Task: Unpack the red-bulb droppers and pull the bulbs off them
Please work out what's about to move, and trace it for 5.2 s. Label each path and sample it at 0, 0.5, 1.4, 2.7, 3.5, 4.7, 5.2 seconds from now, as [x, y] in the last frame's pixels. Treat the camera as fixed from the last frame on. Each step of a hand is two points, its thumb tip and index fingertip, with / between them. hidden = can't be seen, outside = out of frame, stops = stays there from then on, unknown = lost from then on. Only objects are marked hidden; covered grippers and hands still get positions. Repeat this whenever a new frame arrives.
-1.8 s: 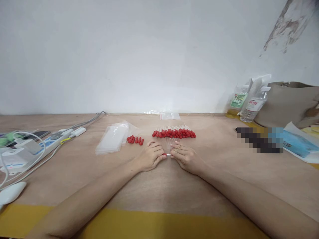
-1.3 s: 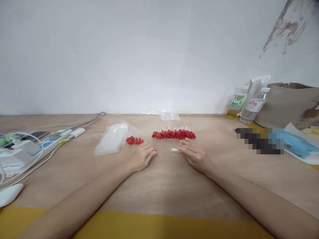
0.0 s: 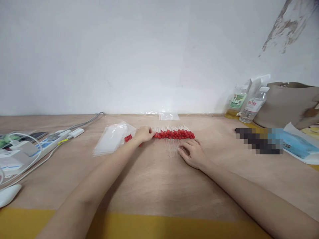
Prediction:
red rubber bulb: [153, 135] [150, 130] [162, 153] hidden [133, 129] hidden hidden
clear glass dropper tube: hidden [154, 124] [169, 154] [174, 153] [184, 145] hidden hidden
red rubber bulb: hidden [149, 135] [146, 134] [146, 134] [146, 134] [158, 154] [161, 156]
clear glass dropper tube: hidden hidden [151, 128] [151, 128] [151, 128] [169, 154] [169, 157]
left hand: [155, 132]/[151, 134] [150, 128]/[148, 132] [162, 157]/[163, 150] [155, 153]/[153, 159] [140, 130]/[136, 131] [159, 155]/[156, 153] [164, 159]/[163, 154]
right hand: [180, 149]/[180, 148] [181, 147]/[180, 143] [171, 156]/[167, 155] [181, 156]/[174, 153] [187, 147]/[184, 146] [176, 158]/[173, 147] [171, 158]/[167, 157]

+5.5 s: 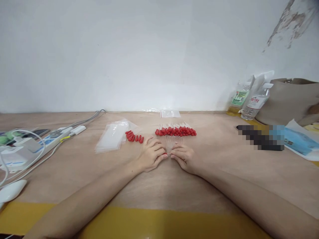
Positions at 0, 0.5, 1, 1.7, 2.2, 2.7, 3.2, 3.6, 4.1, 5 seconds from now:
red rubber bulb: [165, 155] [143, 140] [128, 130] hidden hidden hidden hidden hidden hidden hidden
clear glass dropper tube: [169, 155] [183, 146] [188, 140] hidden hidden hidden hidden hidden hidden hidden
red rubber bulb: hidden hidden [157, 133] [158, 133] [153, 129] [165, 154] [166, 154] [166, 156] [165, 159] [135, 131]
clear glass dropper tube: hidden hidden hidden hidden [158, 124] [173, 153] [170, 154] [170, 157] [169, 159] [186, 137]
left hand: [167, 155]/[167, 155] [148, 144]/[147, 149] [131, 130]/[130, 128] [159, 131]/[154, 132] [153, 128]/[151, 132] [162, 153]/[158, 153] [167, 156]/[167, 154] [168, 157]/[164, 157] [166, 158]/[162, 163] [136, 131]/[139, 131]
right hand: [173, 157]/[168, 158] [184, 148]/[179, 146] [193, 143]/[190, 141] [186, 142]/[183, 141] [188, 140]/[184, 139] [175, 157]/[172, 147] [171, 155]/[169, 155] [173, 158]/[168, 157] [174, 160]/[168, 159] [192, 141]/[186, 136]

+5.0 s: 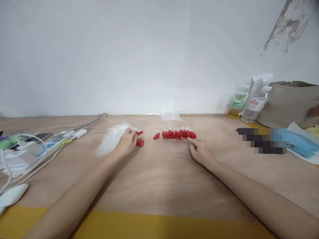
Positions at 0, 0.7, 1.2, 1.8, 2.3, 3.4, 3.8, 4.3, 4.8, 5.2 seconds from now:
red rubber bulb: [140, 133] [140, 132] [144, 129] [161, 154] [164, 158] [136, 137] [138, 138] hidden hidden hidden
clear glass dropper tube: [147, 129] [147, 129] [154, 124] [169, 155] [169, 159] [184, 141] [183, 147] hidden hidden hidden
red rubber bulb: [155, 137] [155, 137] [155, 137] [155, 137] [155, 137] [155, 137] [155, 137] [156, 136] [158, 147] [159, 150]
left hand: [137, 134]/[139, 134] [142, 133]/[139, 133] [143, 131]/[142, 130] [163, 157]/[164, 154] [166, 160]/[163, 163] [141, 138]/[138, 137] [145, 136]/[142, 137] [155, 134]/[152, 137] [156, 149]/[155, 149] [157, 150]/[156, 150]
right hand: [192, 145]/[186, 139] [186, 146]/[183, 147] [190, 142]/[186, 140] [173, 155]/[169, 156] [172, 161]/[167, 162] [188, 144]/[186, 143] [183, 146]/[182, 145] [184, 144]/[183, 143] [192, 138]/[189, 136] [192, 138]/[189, 135]

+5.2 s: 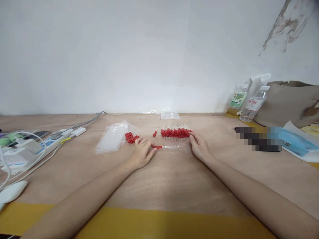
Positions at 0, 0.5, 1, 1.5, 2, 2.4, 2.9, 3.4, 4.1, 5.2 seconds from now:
red rubber bulb: [158, 147] [163, 153] [165, 158] [157, 150] [151, 144] [166, 148] [199, 134] [195, 134] [192, 139] hidden
clear glass dropper tube: [169, 147] [170, 154] [169, 158] [184, 137] [186, 144] [186, 143] hidden hidden hidden hidden
red rubber bulb: [155, 134] [155, 134] [155, 134] [155, 134] [155, 134] [155, 134] [155, 134] [155, 134] [155, 134] [156, 149]
clear glass dropper tube: [158, 127] [158, 127] [158, 127] [158, 127] [158, 127] [158, 127] [158, 127] [158, 127] [158, 127] [169, 148]
left hand: [155, 148]/[155, 148] [165, 155]/[165, 151] [166, 157]/[163, 163] [151, 145]/[151, 152] [150, 146]/[153, 142] [165, 151]/[165, 145] [177, 152]/[175, 142] [198, 163]/[189, 147] [184, 144]/[185, 140] [157, 150]/[156, 149]
right hand: [191, 136]/[187, 133] [172, 154]/[169, 153] [173, 159]/[170, 159] [190, 142]/[186, 140] [187, 144]/[186, 144] [186, 142]/[185, 142] [201, 135]/[199, 139] [197, 136]/[196, 138] [195, 138]/[197, 141] [179, 148]/[177, 140]

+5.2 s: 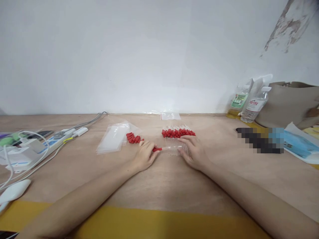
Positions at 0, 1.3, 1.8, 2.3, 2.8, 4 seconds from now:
red rubber bulb: [158, 149] [160, 155] [132, 131] hidden hidden hidden
clear glass dropper tube: [170, 149] [169, 155] [191, 144] hidden hidden hidden
red rubber bulb: hidden hidden hidden [163, 133] [166, 130] [164, 157]
left hand: [158, 150]/[157, 150] [160, 154]/[157, 160] [132, 131]/[135, 126] [154, 131]/[153, 132] [170, 127]/[167, 129] [166, 158]/[163, 160]
right hand: [180, 149]/[178, 141] [178, 155]/[173, 155] [192, 143]/[191, 142] [188, 145]/[186, 145] [191, 141]/[188, 142] [171, 158]/[167, 159]

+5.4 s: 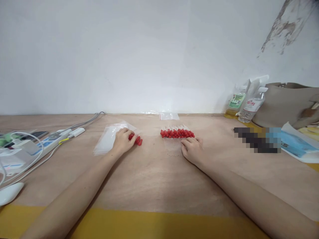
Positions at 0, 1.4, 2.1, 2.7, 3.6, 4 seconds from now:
red rubber bulb: hidden [154, 147] [158, 152] [160, 158] [121, 129] [127, 133]
clear glass dropper tube: hidden [163, 138] [166, 154] [164, 159] [180, 146] [178, 148]
left hand: [136, 134]/[134, 136] [153, 148]/[152, 150] [159, 155]/[161, 149] [159, 156]/[157, 162] [122, 130]/[123, 126] [128, 131]/[127, 131]
right hand: [184, 144]/[181, 144] [177, 148]/[177, 137] [168, 155]/[166, 154] [168, 160]/[165, 160] [180, 146]/[181, 145] [177, 149]/[180, 146]

